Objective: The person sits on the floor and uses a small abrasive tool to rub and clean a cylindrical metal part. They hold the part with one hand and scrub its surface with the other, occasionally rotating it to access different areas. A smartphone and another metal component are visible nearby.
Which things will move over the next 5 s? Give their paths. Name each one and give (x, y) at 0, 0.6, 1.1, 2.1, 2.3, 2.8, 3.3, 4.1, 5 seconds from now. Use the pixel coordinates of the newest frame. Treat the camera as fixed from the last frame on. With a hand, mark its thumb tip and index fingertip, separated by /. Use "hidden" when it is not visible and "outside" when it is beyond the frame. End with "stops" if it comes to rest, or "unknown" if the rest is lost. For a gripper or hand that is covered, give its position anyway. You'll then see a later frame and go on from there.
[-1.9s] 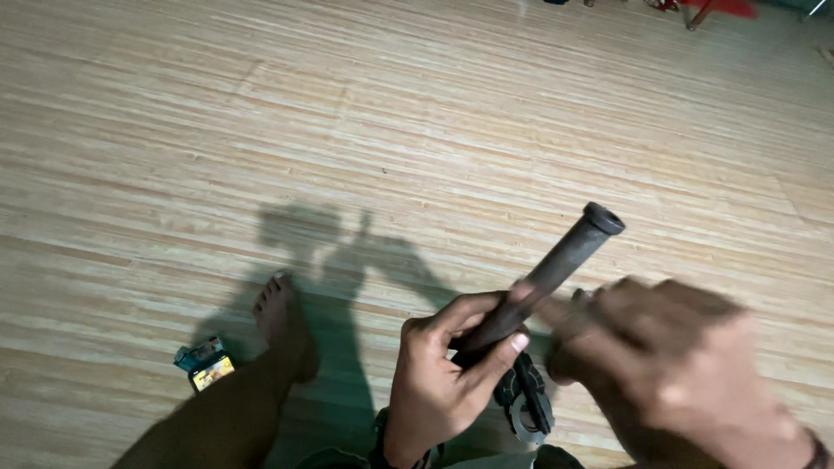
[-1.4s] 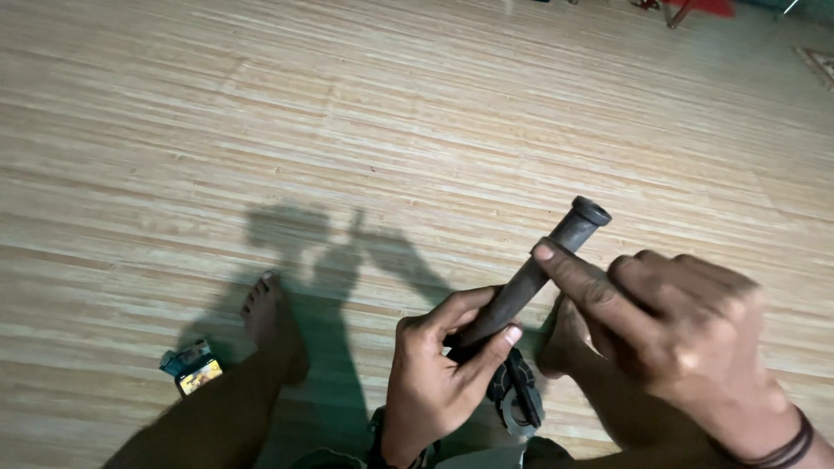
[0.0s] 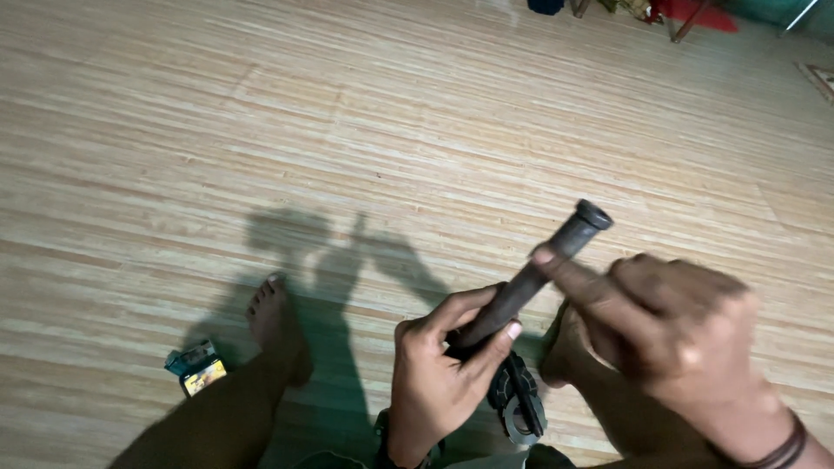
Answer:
right hand: (576, 282)/(545, 258) (528, 339)/(495, 293) (583, 278)/(540, 258) (538, 325)/(499, 293) (580, 285)/(547, 260) (535, 318)/(498, 286) (530, 310)/(528, 265) (597, 287)/(528, 262) (547, 327)/(504, 295)

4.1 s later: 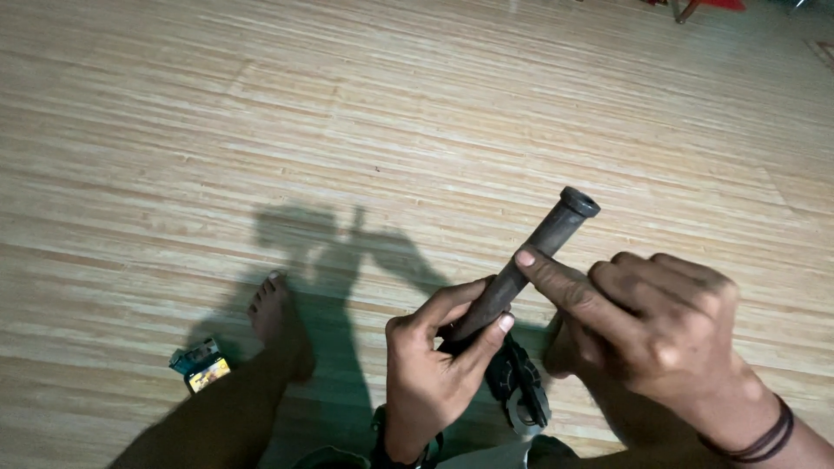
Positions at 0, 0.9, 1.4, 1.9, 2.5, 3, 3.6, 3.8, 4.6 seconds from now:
small gray piece of sandpaper: hidden hidden (513, 264) (497, 289) hidden hidden (506, 295) (527, 267) (514, 300)
left hand: (507, 319)/(496, 281) (504, 321)/(494, 288) (511, 324)/(500, 288) (505, 324)/(495, 290) (514, 333)/(507, 303) (516, 335)/(512, 301) (508, 330)/(504, 308) (523, 333)/(521, 314) (508, 330)/(508, 308)
right hand: (595, 282)/(524, 258) (544, 323)/(499, 291) (575, 290)/(521, 264) (546, 340)/(505, 299) (546, 317)/(515, 291) (560, 304)/(519, 296) (546, 332)/(506, 305) (569, 293)/(533, 266) (552, 345)/(499, 304)

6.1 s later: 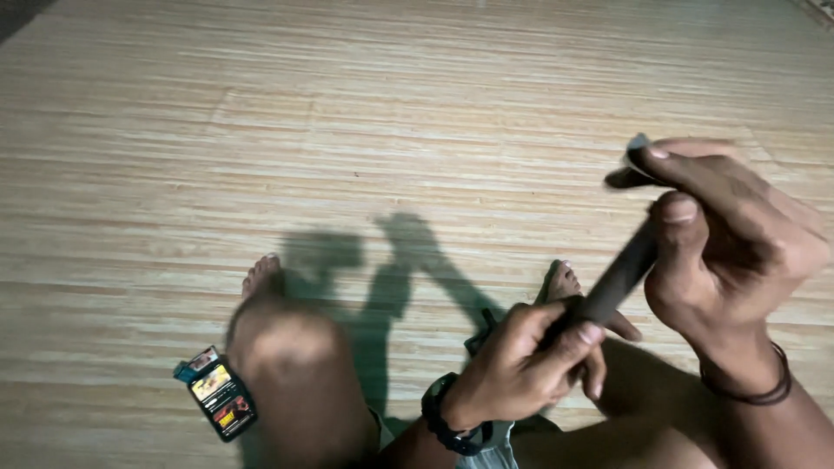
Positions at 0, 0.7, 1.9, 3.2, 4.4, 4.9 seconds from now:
dark metal tube with flanged end: (625, 271) (577, 194) (473, 103) (454, 142) (452, 171) (466, 157)
small gray piece of sandpaper: (637, 154) outside (500, 111) (438, 219) (463, 167) (459, 139)
left hand: (599, 328)/(634, 339) (523, 298)/(535, 308) (468, 174)/(472, 193) (422, 180)/(447, 257) (429, 200)/(429, 278) (434, 210)/(465, 238)
right hand: (675, 199)/(651, 155) (720, 16)/outside (506, 115)/(522, 116) (440, 227)/(466, 217) (467, 171)/(493, 179) (465, 140)/(470, 144)

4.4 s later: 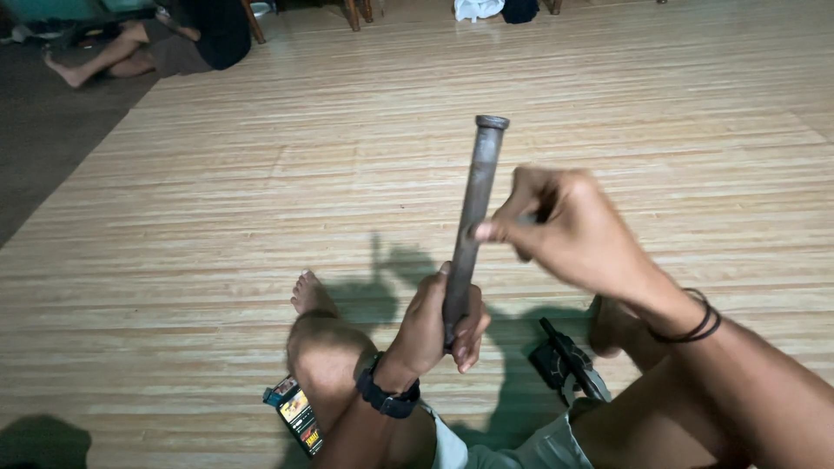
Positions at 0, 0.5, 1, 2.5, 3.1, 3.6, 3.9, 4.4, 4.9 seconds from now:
dark metal tube with flanged end: (469, 232) (480, 219) (468, 207) (484, 234) (494, 246) (500, 247) (493, 248) stops
small gray piece of sandpaper: (477, 231) (470, 207) (460, 206) (455, 237) (479, 219) (497, 194) (462, 259) (471, 232) (490, 198)
left hand: (450, 261)/(458, 335) (454, 273)/(488, 293) (452, 272)/(465, 306) (481, 306)/(468, 331) (488, 319)/(465, 340) (491, 320)/(465, 346) (489, 318)/(463, 343) (488, 303)/(462, 334) (481, 298)/(465, 315)
right hand: (481, 234)/(507, 239) (476, 208)/(481, 210) (469, 211)/(481, 175) (457, 248)/(509, 274) (478, 217)/(513, 245) (503, 187)/(540, 227) (460, 261)/(498, 279) (472, 228)/(511, 252) (495, 189)/(539, 227)

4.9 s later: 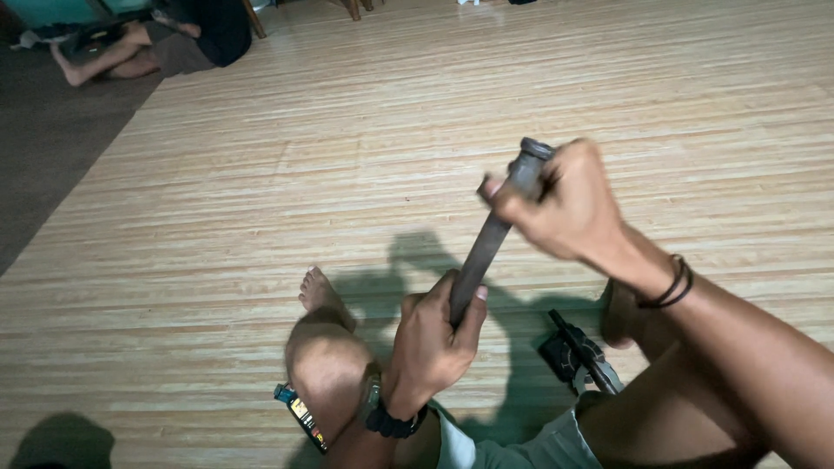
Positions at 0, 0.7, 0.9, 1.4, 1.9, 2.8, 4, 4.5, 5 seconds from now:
dark metal tube with flanged end: (494, 234) (481, 230) (488, 230) (488, 235) (481, 234) (488, 239) (485, 239) (486, 250) (485, 247)
small gray piece of sandpaper: (487, 189) (462, 215) (486, 183) (478, 194) (467, 201) (451, 261) (466, 219) (450, 266) (459, 241)
left hand: (482, 290)/(467, 308) (468, 285)/(453, 295) (473, 288)/(456, 294) (483, 294)/(464, 317) (481, 297)/(454, 329) (484, 313)/(454, 349) (483, 308)/(464, 335) (480, 317)/(457, 344) (478, 315)/(456, 350)
right hand: (492, 180)/(539, 217) (461, 221)/(492, 254) (488, 179)/(523, 213) (486, 191)/(541, 220) (470, 203)/(487, 233) (450, 273)/(465, 291) (474, 225)/(476, 247) (457, 287)/(482, 293) (457, 241)/(494, 261)

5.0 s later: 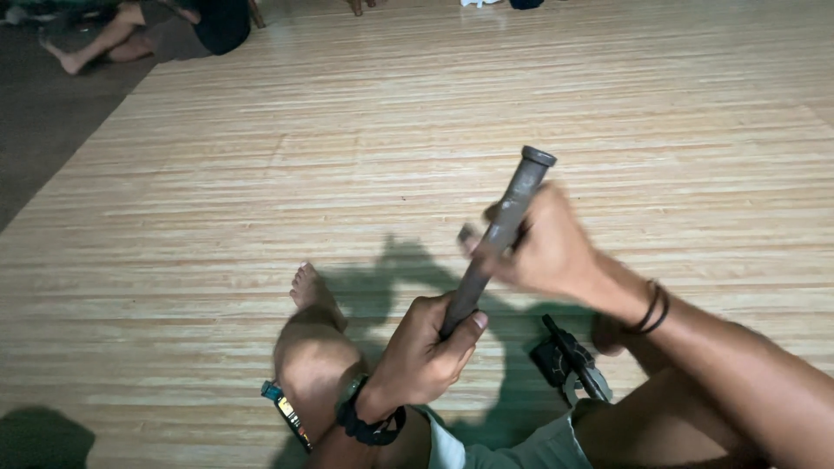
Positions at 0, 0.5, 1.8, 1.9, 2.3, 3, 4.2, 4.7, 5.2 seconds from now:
dark metal tube with flanged end: (494, 246) (498, 246) (492, 242) (490, 238) (487, 246) (494, 253) (419, 305) (426, 327) (430, 334)
small gray piece of sandpaper: (468, 238) (497, 191) (471, 230) (461, 254) (455, 262) (489, 206) (418, 283) (419, 308) (414, 332)
left hand: (484, 315)/(460, 348) (494, 312)/(472, 345) (491, 311)/(474, 344) (487, 310)/(464, 340) (483, 315)/(462, 341) (476, 312)/(484, 348) (428, 337)/(439, 347) (438, 370)/(436, 369) (438, 383)/(410, 370)
right hand: (465, 239)/(503, 261) (502, 186)/(546, 224) (474, 233)/(490, 269) (459, 262)/(488, 291) (454, 273)/(481, 299) (492, 192)/(510, 234) (418, 276)/(417, 292) (419, 303)/(418, 314) (415, 327)/(416, 336)

